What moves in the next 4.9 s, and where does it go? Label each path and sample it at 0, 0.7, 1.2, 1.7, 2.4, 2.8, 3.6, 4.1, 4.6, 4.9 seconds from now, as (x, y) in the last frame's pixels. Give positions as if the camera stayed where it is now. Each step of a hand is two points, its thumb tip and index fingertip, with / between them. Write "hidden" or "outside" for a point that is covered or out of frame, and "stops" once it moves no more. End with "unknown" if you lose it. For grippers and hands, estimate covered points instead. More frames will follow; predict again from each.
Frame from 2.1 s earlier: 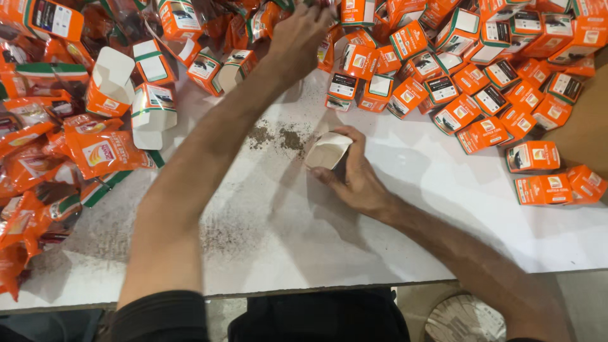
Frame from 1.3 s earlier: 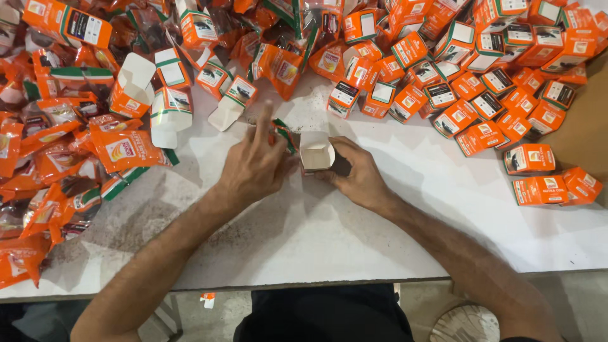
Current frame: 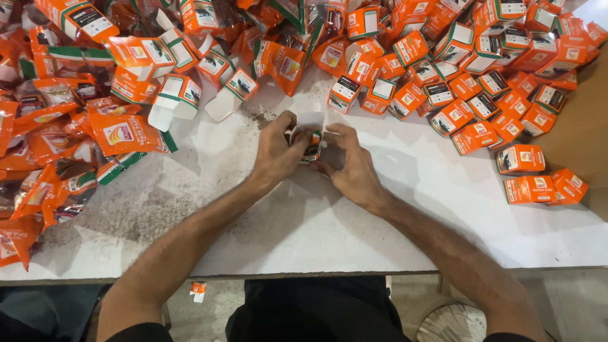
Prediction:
small orange carton: (310, 145) (311, 146) (315, 152) (312, 157) (404, 91) hidden hidden hidden hidden hidden
small orange carton: (235, 92) (235, 92) (235, 92) (235, 92) (333, 145) (329, 143) (310, 154) (305, 154) (307, 157) (314, 161)
orange plastic packet: (283, 65) (283, 65) (283, 65) (283, 65) (283, 65) (287, 116) (313, 149) (318, 147) hidden hidden
left hand: (306, 134)/(302, 125) (308, 140)/(313, 133) (308, 160)/(311, 150) (295, 172)/(309, 159) (301, 155)/(314, 128) (284, 134)/(287, 110) (317, 161)/(313, 149) (314, 140)/(313, 133) (305, 145)/(309, 145) (309, 159)/(317, 138)
right hand: (315, 168)/(324, 128) (321, 169)/(319, 146) (320, 167)/(334, 144) (320, 169)/(318, 158) (324, 165)/(333, 128) (333, 164)/(342, 127) (323, 175)/(327, 140) (323, 171)/(333, 136) (331, 178)/(318, 143) (326, 177)/(326, 148)

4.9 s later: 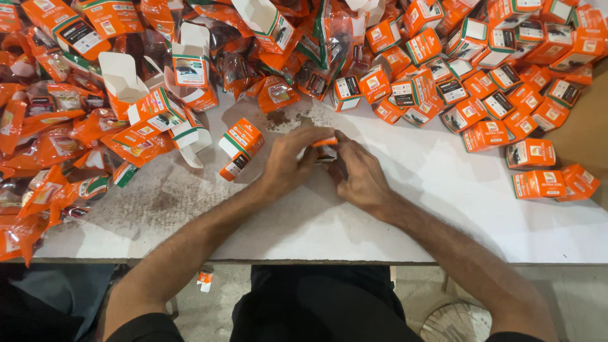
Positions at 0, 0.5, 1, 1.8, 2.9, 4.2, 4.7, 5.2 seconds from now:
small orange carton: (239, 147) (239, 147) (239, 147) (323, 139) (334, 158) (318, 147) (324, 147) (384, 75)
orange plastic packet: (275, 93) (275, 93) (275, 93) (286, 92) (333, 144) (316, 146) hidden hidden
left hand: (318, 152)/(327, 131) (319, 164)/(323, 151) (312, 168)/(321, 157) (277, 113)/(279, 87) (314, 172)/(332, 157) (316, 144)/(322, 129) (318, 160)/(321, 150) (296, 139)/(284, 106)
right hand: (334, 170)/(335, 141) (331, 170)/(342, 142) (332, 164)/(332, 132) (336, 160)/(340, 130) (331, 169)/(330, 135) (330, 169)/(327, 143) (330, 166)/(334, 142) (366, 104)/(389, 73)

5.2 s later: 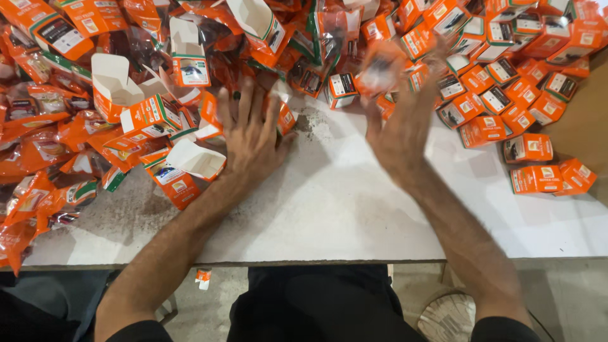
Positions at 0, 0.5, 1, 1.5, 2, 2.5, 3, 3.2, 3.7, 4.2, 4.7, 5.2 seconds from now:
small orange carton: (282, 116) (327, 140) (320, 146) (333, 148) (314, 139) (308, 134) (312, 138) (313, 135) (344, 87) hidden hidden hidden
orange plastic packet: (251, 103) (250, 109) (250, 114) (319, 145) (314, 141) (308, 137) hidden hidden hidden hidden hidden hidden
small orange carton: (190, 63) (190, 63) (190, 63) (190, 63) (190, 63) (190, 63) (190, 63) (190, 63) (190, 63) (329, 108) (323, 125) (327, 136)
orange plastic packet: hidden hidden (306, 79) (306, 79) (306, 79) (306, 79) (306, 79) (306, 79) (306, 79) (306, 79) (309, 77) (312, 134)
left hand: (291, 137)/(278, 103) (279, 124)/(285, 92) (246, 129)/(250, 101) (310, 157)/(317, 139) (310, 133)/(297, 110) (296, 129)/(310, 123) (310, 153)/(314, 132) (309, 148)/(311, 134) (269, 108)/(252, 83) (310, 140)/(307, 106) (300, 106)/(316, 76) (301, 148)/(303, 133)
right hand: (361, 100)/(385, 68) (319, 157)/(333, 123) (318, 167)/(323, 132) (321, 162)/(318, 132) (313, 161)/(325, 124) (325, 157)/(312, 124) (320, 152)/(329, 129) (315, 153)/(327, 129) (332, 113)/(344, 85) (316, 129)/(317, 112) (315, 145)/(327, 110) (310, 154)/(310, 122)

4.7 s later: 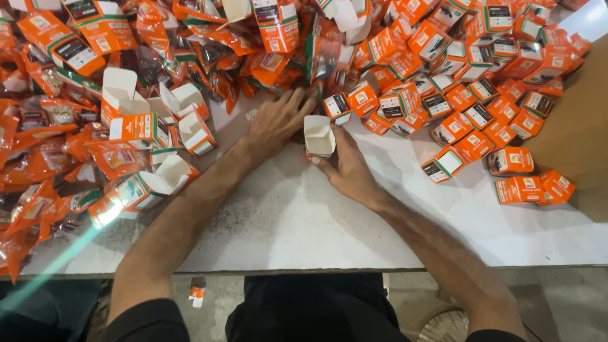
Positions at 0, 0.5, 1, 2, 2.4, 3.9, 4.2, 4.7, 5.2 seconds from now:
small orange carton: (319, 140) (323, 150) (306, 142) (304, 144) (307, 149) hidden hidden hidden hidden
orange plastic packet: (306, 95) (309, 147) (305, 145) hidden hidden hidden hidden hidden hidden
small orange carton: hidden hidden hidden (225, 130) (225, 130) (330, 134) (322, 144) (323, 145) (313, 143)
orange plastic packet: hidden hidden (312, 101) (312, 101) (312, 101) (315, 95) (279, 98) (312, 149) (308, 144)
left hand: (297, 122)/(312, 93) (298, 161)/(300, 146) (302, 147)/(299, 131) (306, 141)/(304, 135) (305, 167)/(310, 146) (310, 112)/(324, 91) (285, 115)/(274, 89) (304, 169)/(317, 148) (316, 146)/(301, 114)
right hand: (311, 158)/(323, 125) (307, 167)/(307, 137) (303, 168)/(311, 135) (312, 163)/(313, 141) (310, 165)/(325, 139) (321, 152)/(335, 126) (312, 161)/(321, 132) (314, 159)/(310, 143) (305, 168)/(309, 136)

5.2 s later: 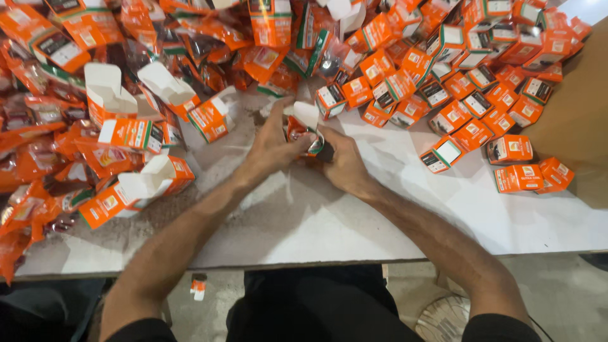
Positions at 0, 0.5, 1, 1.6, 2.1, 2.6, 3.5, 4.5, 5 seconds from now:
small orange carton: (309, 136) (301, 141) (295, 134) (305, 139) (303, 139) (299, 140) hidden hidden hidden
small orange carton: (213, 117) (213, 117) (213, 117) (213, 117) (213, 117) (213, 117) (301, 142) (308, 139) (301, 135)
orange plastic packet: (262, 62) (262, 62) (262, 62) (262, 62) (262, 62) (262, 62) (276, 67) (310, 136) (302, 132)
left hand: (312, 139)/(296, 106) (305, 148)/(299, 123) (298, 137)/(289, 117) (301, 140)/(306, 119) (299, 153)/(301, 140) (286, 159)/(295, 145) (257, 76)/(281, 49) (303, 142)/(299, 128) (299, 128)/(297, 111)
right hand: (301, 161)/(305, 129) (301, 162)/(311, 126) (314, 163)/(310, 126) (309, 157)/(315, 132) (307, 156)/(320, 134) (314, 156)/(310, 136) (298, 162)/(302, 128) (305, 162)/(303, 134) (304, 159)/(314, 121)

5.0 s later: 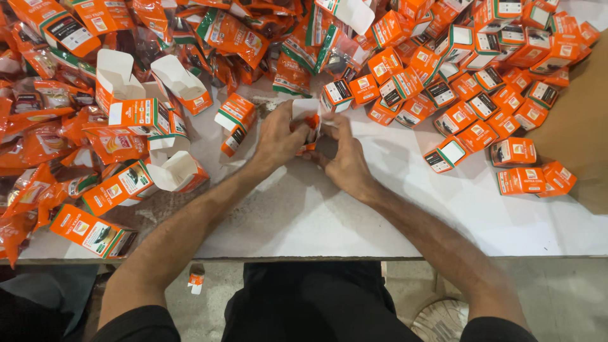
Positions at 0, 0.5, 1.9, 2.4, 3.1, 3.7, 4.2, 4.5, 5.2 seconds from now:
small orange carton: (306, 131) (302, 137) (325, 115) hidden hidden hidden hidden hidden hidden
orange plastic packet: (307, 128) (301, 143) hidden hidden hidden hidden hidden hidden hidden
small orange carton: (235, 121) (235, 121) (235, 121) (315, 135) (320, 137) (315, 137) (311, 138) (302, 133) (304, 139)
orange plastic packet: (293, 73) (293, 73) (293, 73) (297, 77) (294, 130) (306, 134) (308, 135) (303, 135) hidden
left hand: (304, 124)/(302, 107) (296, 130)/(299, 127) (272, 151)/(272, 129) (297, 75)/(290, 79) (283, 129)/(280, 122) (302, 127)/(306, 114) (305, 145)/(306, 128) (301, 134)/(286, 117) (299, 141)/(303, 122)
right hand: (308, 155)/(320, 117) (316, 160)/(308, 138) (330, 132)/(331, 117) (314, 154)/(318, 117) (309, 155)/(316, 126) (311, 157)/(313, 128) (309, 157)/(312, 125) (307, 159)/(318, 123) (312, 158)/(316, 135)

